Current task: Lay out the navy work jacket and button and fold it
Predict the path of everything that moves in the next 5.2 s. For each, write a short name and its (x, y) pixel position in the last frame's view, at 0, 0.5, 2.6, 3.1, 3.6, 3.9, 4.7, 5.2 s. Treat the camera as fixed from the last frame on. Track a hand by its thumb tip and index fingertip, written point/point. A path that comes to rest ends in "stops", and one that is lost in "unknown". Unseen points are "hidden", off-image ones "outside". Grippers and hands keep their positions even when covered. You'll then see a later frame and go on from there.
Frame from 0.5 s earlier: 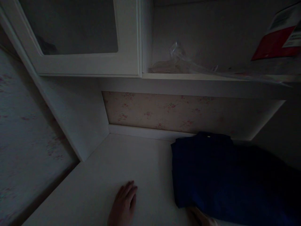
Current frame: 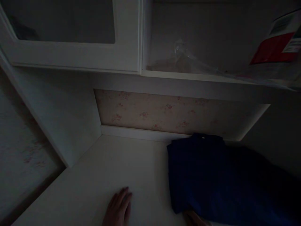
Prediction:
navy work jacket: (221, 179) (221, 179) (221, 179) (221, 179) (221, 179) (221, 179) (233, 201) (194, 217)
navy work jacket: hidden hidden (107, 194) (119, 210) stops
left hand: (128, 205)/(131, 194) (147, 208)/(147, 198) unknown

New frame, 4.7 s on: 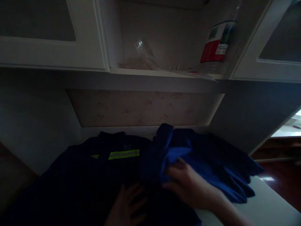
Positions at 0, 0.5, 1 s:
navy work jacket: (183, 163) (171, 189) (124, 179)
left hand: (133, 191)/(142, 185) (126, 203)/(124, 191) (65, 167)/(70, 160)
right hand: (161, 187)/(160, 184) (200, 161)/(204, 158) (170, 140)/(171, 134)

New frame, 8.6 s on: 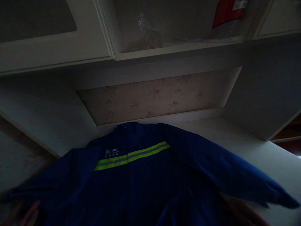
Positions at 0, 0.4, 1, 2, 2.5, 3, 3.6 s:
navy work jacket: hidden (136, 181) (141, 167) (140, 166) (140, 167) (140, 167) (140, 174)

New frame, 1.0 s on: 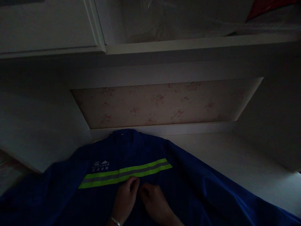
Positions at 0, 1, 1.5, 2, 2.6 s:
navy work jacket: (132, 191) (132, 189) (132, 190) (131, 192) (129, 206)
left hand: (138, 179)/(140, 182) (139, 183)/(141, 184) (139, 184)/(142, 185) (138, 179)/(139, 181) outside
right hand: (141, 190)/(139, 198) (141, 192)/(138, 198) (141, 192)/(138, 199) (139, 191)/(137, 199) (214, 189)/(211, 183)

